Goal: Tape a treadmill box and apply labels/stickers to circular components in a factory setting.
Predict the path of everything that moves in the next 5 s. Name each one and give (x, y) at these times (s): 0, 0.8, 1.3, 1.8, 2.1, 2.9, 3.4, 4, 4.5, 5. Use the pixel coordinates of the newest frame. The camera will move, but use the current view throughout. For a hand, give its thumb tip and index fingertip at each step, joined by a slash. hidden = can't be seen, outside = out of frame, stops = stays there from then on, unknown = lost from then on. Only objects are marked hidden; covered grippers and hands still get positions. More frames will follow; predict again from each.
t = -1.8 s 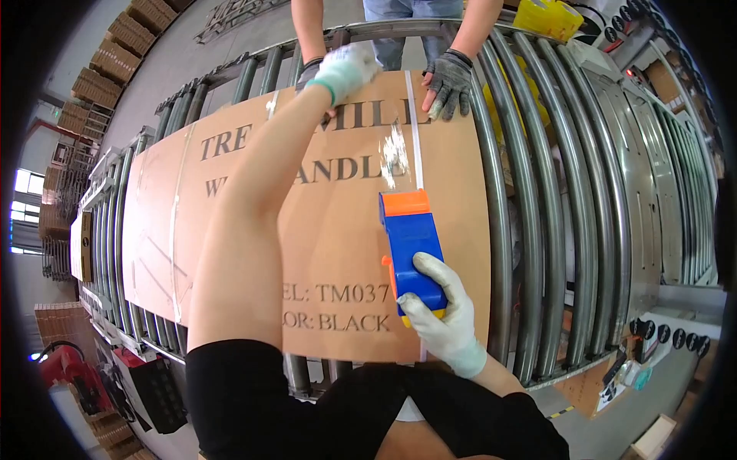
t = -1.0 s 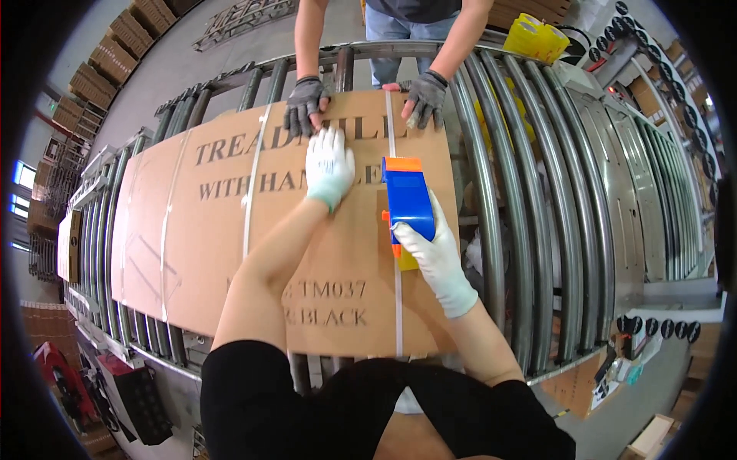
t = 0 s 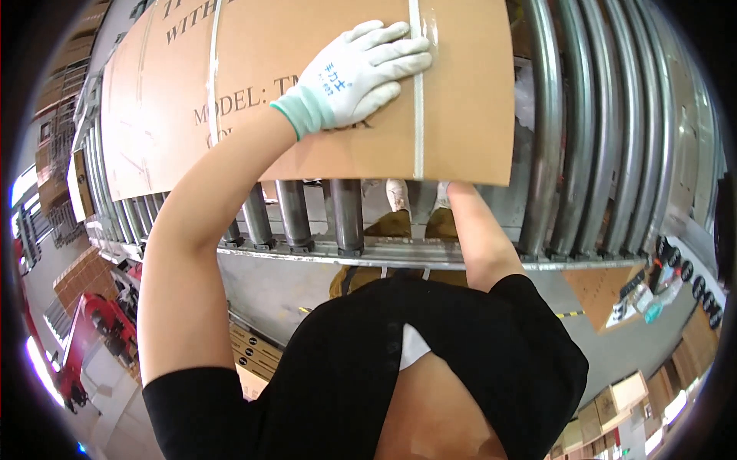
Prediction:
cardboard treadmill box: (305, 80) (375, 35) (354, 61) (525, 188) (548, 208) (338, 2) (229, 6) (204, 29) (114, 87) (211, 314)
round BLACK sticker: hidden hidden hidden hidden hidden (619, 167) (330, 11) (295, 17) stops
left hand: (389, 81)/(425, 54) (371, 85)/(404, 52) (367, 69)/(390, 41) (498, 153)/(509, 146) (490, 156)/(495, 144) (386, 149)/(403, 132) (324, 157)/(337, 133) (293, 154)/(303, 128) (250, 154)/(257, 128) (246, 135)/(228, 115)
right hand: (415, 162)/(426, 134) (393, 105)/(397, 84) (471, 223)/(477, 206) (535, 243)/(526, 230) (571, 246)/(570, 226) (635, 196)/(638, 196) outside (276, 62)/(307, 35) (241, 31)/(271, 15) (461, 115)/(483, 91)

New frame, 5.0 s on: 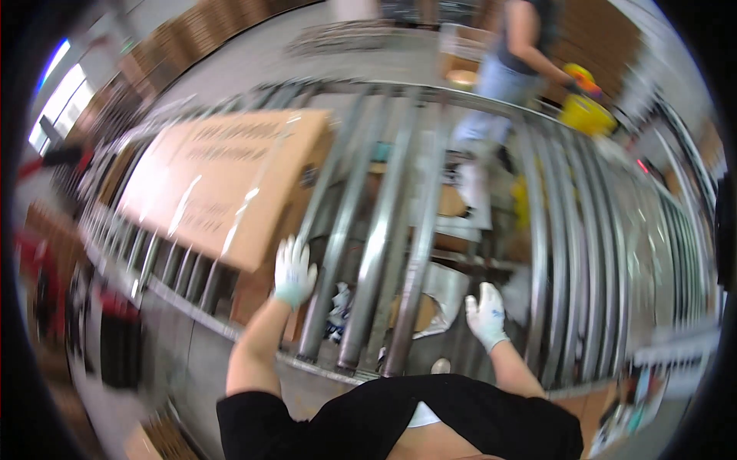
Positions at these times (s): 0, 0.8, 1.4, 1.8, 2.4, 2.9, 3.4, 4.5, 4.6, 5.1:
stack of BLACK sticker sheets: hidden (605, 440) (605, 440) (605, 440) (605, 440) (601, 439) (600, 439) (619, 420) (615, 420) (553, 444)
left hand: (314, 268)/(307, 245) (407, 333)/(400, 310) (387, 363)/(385, 352) (453, 365)/(444, 363) (497, 381)/(486, 376) (506, 405)/(495, 401) (524, 415)/(516, 407) (620, 427)/(627, 411) (617, 428)/(626, 409) (559, 451)/(555, 422)
right hand: (470, 299)/(487, 282) (531, 351)/(553, 346) (530, 354)/(549, 338) (562, 380)/(564, 376) (593, 444)/(591, 448) (598, 434)/(596, 444) (597, 435)/(596, 444) (638, 403)/(641, 393) (633, 403)/(638, 391) (571, 423)/(574, 413)

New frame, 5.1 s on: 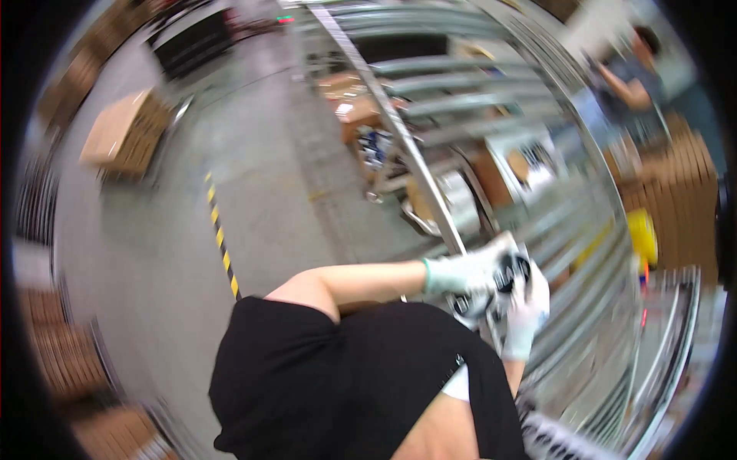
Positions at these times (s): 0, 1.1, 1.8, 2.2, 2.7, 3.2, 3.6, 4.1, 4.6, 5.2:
stack of BLACK sticker sheets: (493, 287) (518, 340) (500, 307) (502, 331) (525, 350) (526, 341) (523, 338) (531, 341) (530, 334) (527, 335)
round BLACK sticker: hidden (531, 331) (521, 379) (502, 388) (508, 392) stops
round BLACK sticker: hidden (523, 358) (494, 325) (495, 349) (525, 368) (528, 358) (529, 351) (540, 352) stops
left hand: (498, 292)/(519, 246) (542, 314)/(542, 318) (522, 277)/(522, 282) (527, 301)/(526, 308) (546, 321)/(539, 327) (525, 332)/(523, 330) (527, 327)/(534, 321) (540, 324)/(533, 327) (536, 321)/(530, 324) (530, 316)/(524, 318)
right hand: (522, 278)/(532, 264) (539, 329)/(555, 323) (519, 382)/(522, 388) (503, 381)/(487, 398) (539, 357)/(548, 346) (547, 345)/(562, 339) (548, 342)/(553, 344) (528, 341)/(547, 334) (525, 334)/(540, 331) (520, 340)/(531, 340)

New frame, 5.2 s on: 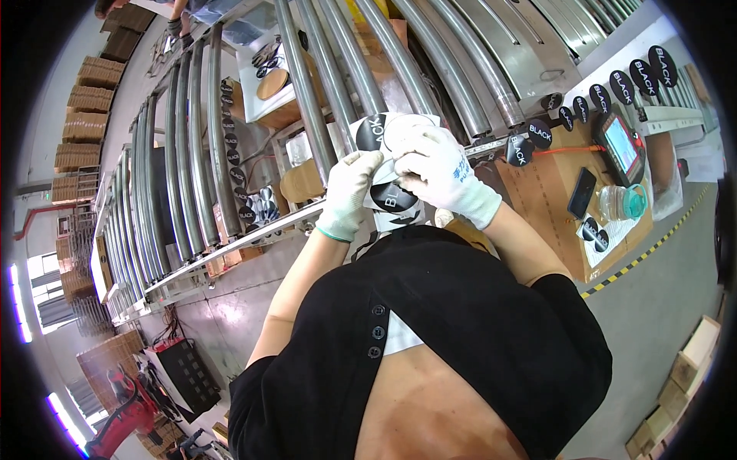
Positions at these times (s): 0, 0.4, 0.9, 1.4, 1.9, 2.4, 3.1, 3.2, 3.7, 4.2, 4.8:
stack of BLACK sticker sheets: (391, 176) (356, 158) (374, 167) (366, 167) (375, 176) (370, 177) (367, 197) (366, 200) (363, 198) (361, 184) (353, 193)
round BLACK sticker: (394, 192) (472, 162) (481, 161) stops
round BLACK sticker: hidden hidden hidden (356, 135) (369, 144) (373, 144) (379, 167) (377, 171) (368, 169) (356, 149) (453, 172)
round BLACK sticker: hidden hidden hidden (376, 189) (379, 201) (373, 202) (361, 222) (361, 225) (367, 221) (379, 207) (363, 216)
white sticker backing sheet: hidden (355, 151) (375, 161) (453, 132) hidden hidden hidden hidden hidden hidden hidden
left hand: (377, 154)/(384, 157) (333, 152)/(344, 148) (349, 157)/(356, 160) (351, 161)/(357, 163) (349, 166)/(354, 172) (364, 165)/(368, 163) (357, 160)/(363, 151) (355, 149)/(362, 150) (348, 141)/(365, 136) (329, 146)/(343, 136) (325, 156)/(342, 147)
right hand: (404, 178)/(403, 167) (474, 157)/(486, 154) (480, 160)/(490, 172) (466, 126)/(464, 123) (401, 145)/(398, 144) (392, 127)/(391, 102) (376, 152)/(372, 138) (376, 156)/(367, 141) (366, 156)/(355, 139) (392, 147)/(392, 137) (450, 159)/(460, 161)

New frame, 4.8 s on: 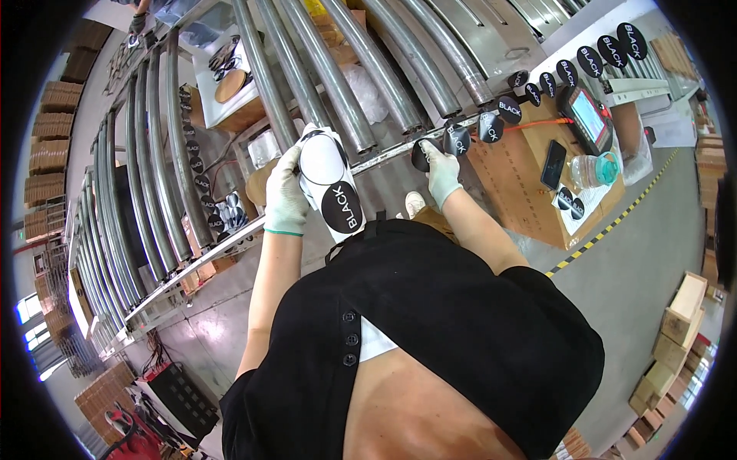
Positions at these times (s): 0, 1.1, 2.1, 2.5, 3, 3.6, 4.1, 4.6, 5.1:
stack of BLACK sticker sheets: (329, 184) (352, 176) (333, 182) (311, 174) (289, 187) (326, 181) (348, 178) (340, 179) (335, 224)
round BLACK sticker: (342, 207) (354, 183) (363, 161) (406, 191) (399, 166) (386, 160) hidden hidden hidden
white sticker backing sheet: hidden hidden (323, 158) (295, 151) (275, 161) (321, 148) (347, 161) (343, 161) hidden
left hand: (297, 147)/(313, 137) (324, 154)/(334, 154) (299, 151)/(313, 144) (271, 150)/(286, 143) (258, 158)/(270, 150) (297, 137)/(314, 138) (323, 154)/(331, 157) (301, 169)/(307, 166) (327, 215)/(323, 209)
right hand: (422, 142)/(431, 143) (353, 103)/(360, 88) (389, 159)/(395, 148) (415, 189)/(417, 183) (405, 161)/(409, 164) (384, 163)/(392, 167) (373, 151)/(370, 145) (370, 133)/(367, 127) (336, 198)/(331, 192)

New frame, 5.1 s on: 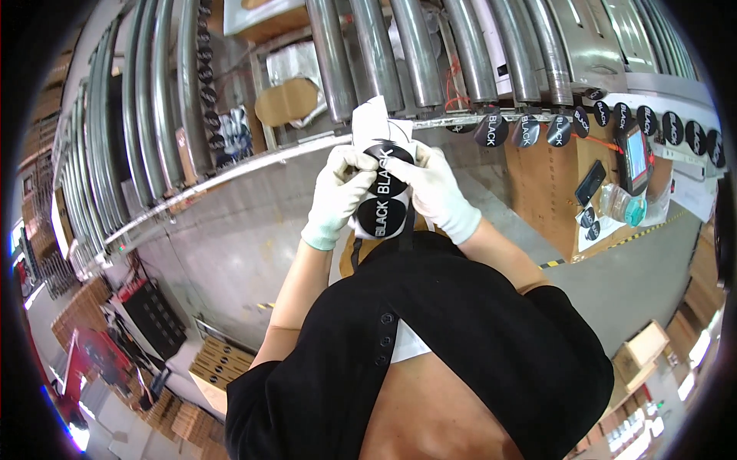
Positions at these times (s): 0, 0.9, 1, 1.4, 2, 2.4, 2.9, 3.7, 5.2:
stack of BLACK sticker sheets: (382, 187) (381, 201) (372, 195) (365, 206) (333, 213) (228, 241) (256, 196) (238, 133) (278, 100)
round BLACK sticker: hidden hidden hidden hidden hidden hidden (246, 151) (251, 90) (501, 103)
sheet of two BLACK stickers: (412, 145) (412, 145) (412, 145) (416, 124) (341, 212) (286, 255) (256, 204) (233, 139) (276, 97)
left hand: (373, 173)/(370, 165) (373, 206)/(371, 199) (367, 202)/(366, 195) (363, 210)/(362, 204) (327, 214)/(330, 209) (218, 231)/(225, 225) (242, 162)/(244, 170) (221, 95)/(236, 35) (250, 51)/(280, 46)
right hand: (392, 158)/(387, 148) (407, 168)/(415, 156) (409, 158)/(416, 143) (420, 139)/(423, 132) (349, 209)/(342, 200) (312, 248)/(291, 236) (258, 150)/(220, 92) (280, 67)/(281, 56) (495, 100)/(515, 85)

